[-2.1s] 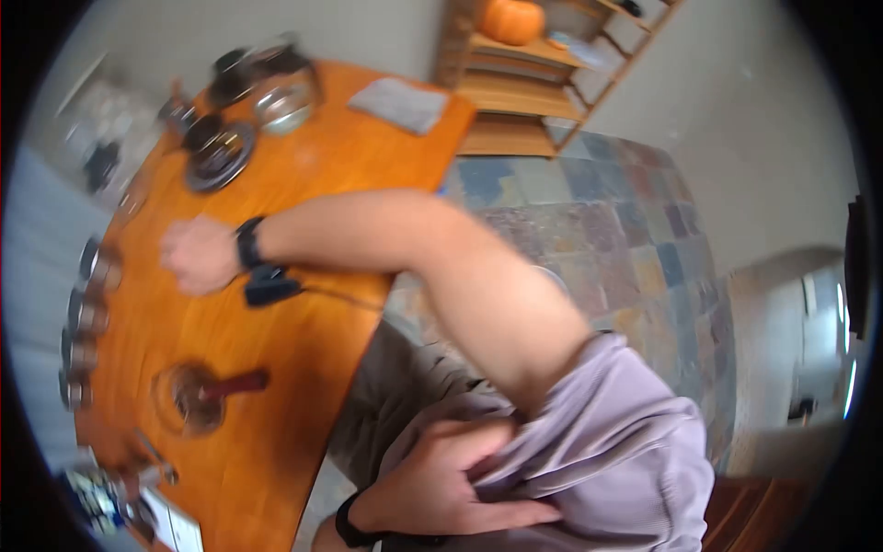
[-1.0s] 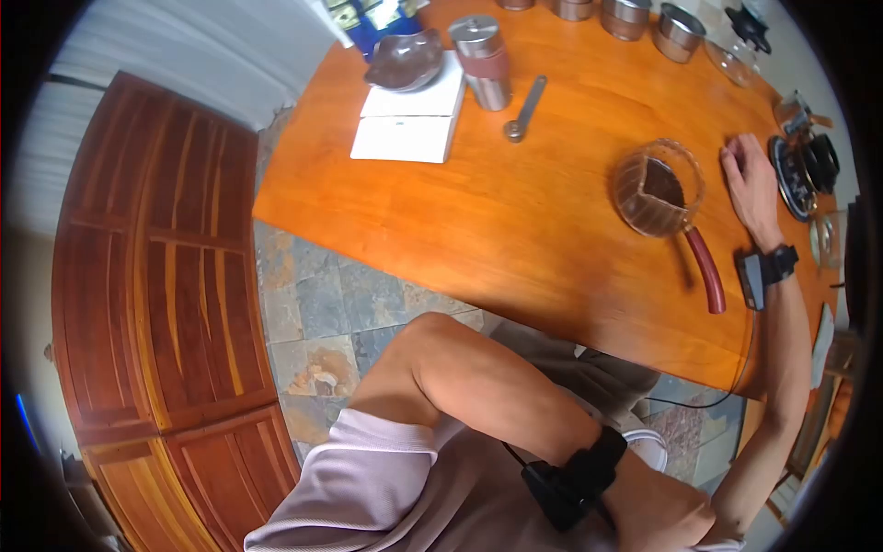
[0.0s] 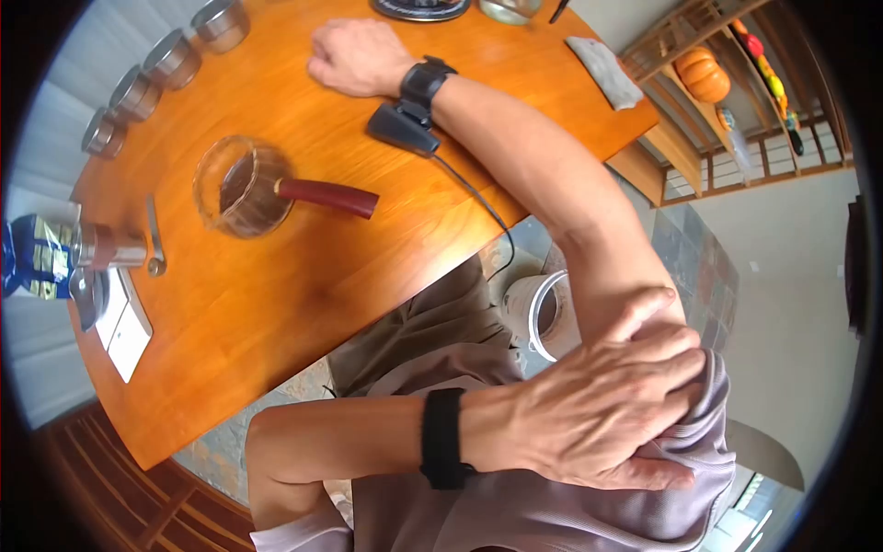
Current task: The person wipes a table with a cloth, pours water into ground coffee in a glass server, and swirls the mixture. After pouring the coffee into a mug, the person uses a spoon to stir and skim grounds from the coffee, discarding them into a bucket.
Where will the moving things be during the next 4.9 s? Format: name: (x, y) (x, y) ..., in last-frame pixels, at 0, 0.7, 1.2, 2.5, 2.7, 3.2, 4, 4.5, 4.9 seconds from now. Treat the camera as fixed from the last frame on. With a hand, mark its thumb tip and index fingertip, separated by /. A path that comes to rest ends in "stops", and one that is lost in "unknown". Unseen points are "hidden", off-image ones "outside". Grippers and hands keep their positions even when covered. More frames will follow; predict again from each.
left hand: (681, 484)/(679, 392) (566, 171)/(515, 112) (688, 467)/(683, 441) (479, 364)/(477, 381) (523, 274)/(532, 297) (667, 322)/(668, 293) (562, 404)/(567, 377) (525, 398)/(525, 386) (58, 191)/(78, 202)

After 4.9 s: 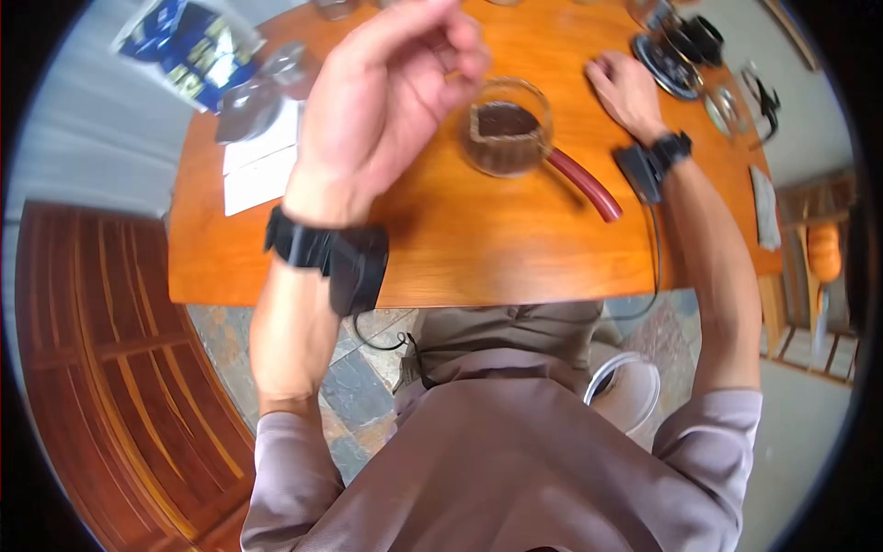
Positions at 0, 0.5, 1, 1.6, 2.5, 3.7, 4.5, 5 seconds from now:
glass coffee server with red wooden handle: (505, 130) (505, 130) (497, 137) (504, 139) (501, 155) (513, 124) (537, 128) (522, 112)
left hand: outside/(444, 17) (409, 30)/(429, 44) (422, 39)/(440, 52) (418, 42)/(435, 55) (419, 41)/(437, 52) (422, 39)/(438, 52) stops
right hand: (592, 64)/(601, 73) (592, 111)/(588, 146) (548, 203)/(539, 198) (576, 206)/(556, 198) (588, 236)/(557, 218) (600, 223)/(575, 201) (628, 202)/(599, 183) (617, 174)/(583, 169)

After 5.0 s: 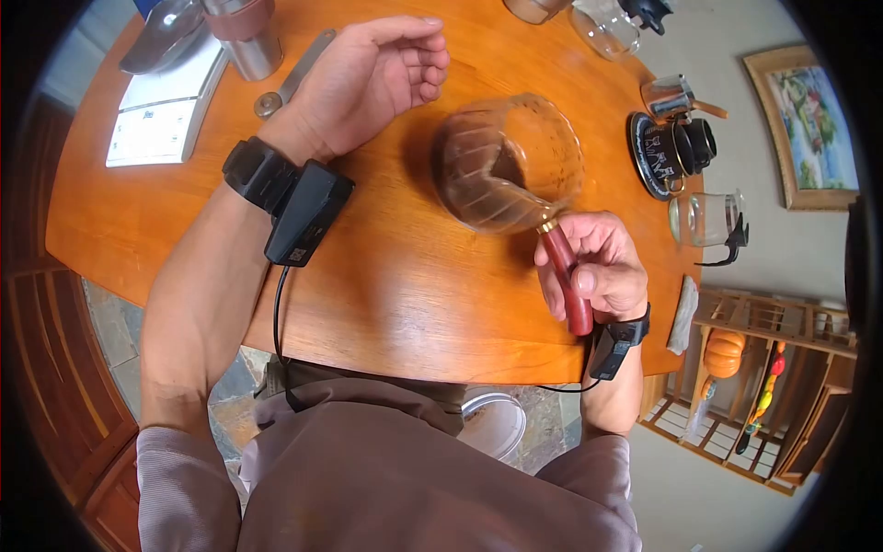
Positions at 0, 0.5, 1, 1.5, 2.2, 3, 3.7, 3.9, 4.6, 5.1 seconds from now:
glass coffee server with red wooden handle: (508, 164) (487, 174) (486, 188) (491, 166) (459, 199) (502, 147) (498, 139) stops
right hand: (586, 286)/(544, 257) (579, 284)/(531, 259) (580, 285)/(531, 270) (566, 259)/(521, 250) (557, 286)/(509, 281) (561, 236)/(512, 229) (552, 196)/(541, 198) (563, 184)/(553, 181) (573, 244)/(580, 224) (621, 361)/(647, 352)

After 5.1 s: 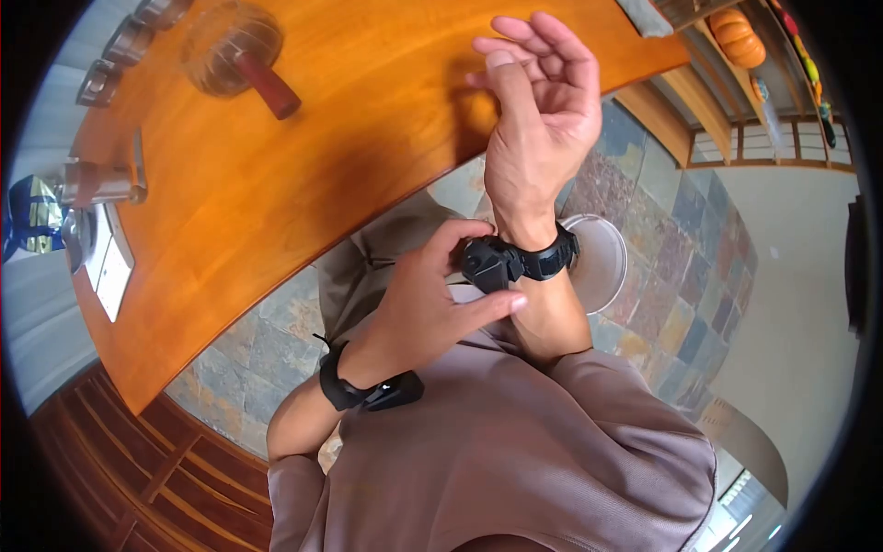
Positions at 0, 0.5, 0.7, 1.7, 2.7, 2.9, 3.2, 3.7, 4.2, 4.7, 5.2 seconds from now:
left hand: (514, 297)/(501, 239) (507, 273)/(506, 248) (509, 278)/(506, 252) (487, 285)/(493, 268) (471, 247)/(464, 251) (462, 259)/(452, 257) (470, 246)/(477, 237) (460, 248)/(476, 231) (464, 282)/(468, 280) (414, 279)/(444, 266) (421, 287)/(463, 278)
right hand: (503, 51)/(536, 19) (542, 138)/(550, 114) (581, 139)/(572, 126) (390, 250)/(384, 246) (367, 319)/(353, 315) (376, 310)/(357, 301) (385, 315)/(378, 312) (396, 350)/(389, 348) (376, 356)/(378, 356) (371, 352)/(375, 354) (371, 367)/(365, 369)

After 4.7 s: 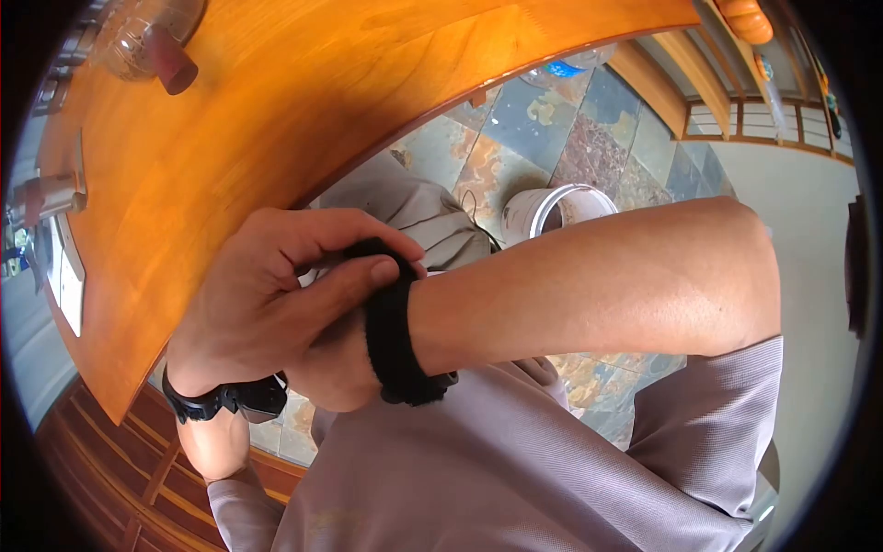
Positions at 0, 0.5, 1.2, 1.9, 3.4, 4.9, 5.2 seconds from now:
left hand: (362, 280)/(402, 261) (369, 294)/(422, 283) (425, 309)/(454, 296) (356, 277)/(404, 272) (395, 265)/(417, 218) (434, 220)/(437, 196) (440, 294)/(450, 263)
right hand: (326, 363)/(335, 361) (328, 378)/(324, 378) (368, 428)/(377, 420) (355, 433)/(372, 429) (317, 290)/(307, 275) (336, 261)/(337, 254) (354, 261)/(358, 255)

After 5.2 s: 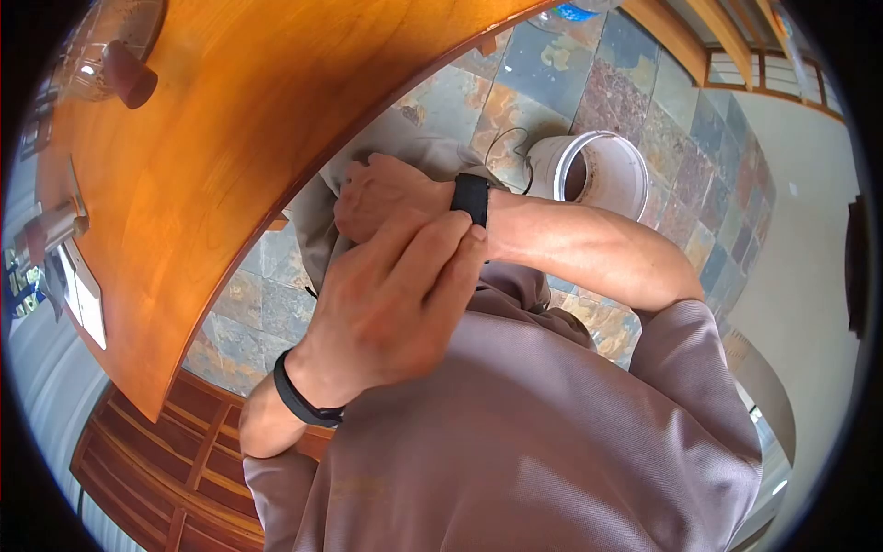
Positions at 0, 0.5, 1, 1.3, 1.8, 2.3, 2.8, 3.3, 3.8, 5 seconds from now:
left hand: (459, 265)/(467, 232) (447, 266)/(466, 249) (433, 279)/(462, 255) (419, 246)/(412, 211) (457, 198)/(456, 163) (464, 205)/(443, 198) (495, 173)/(489, 178) (396, 197)/(404, 181) (440, 169)/(449, 157) (442, 273)/(430, 278)
right hand: (369, 229)/(374, 222) (362, 225)/(366, 217) (360, 226)/(367, 216) (348, 230)/(354, 220) (319, 143)/(312, 157) (393, 39)/(382, 36) (478, 11)/(466, 14) (323, 304)/(293, 297) (336, 323)/(312, 323) (280, 294)/(305, 298)

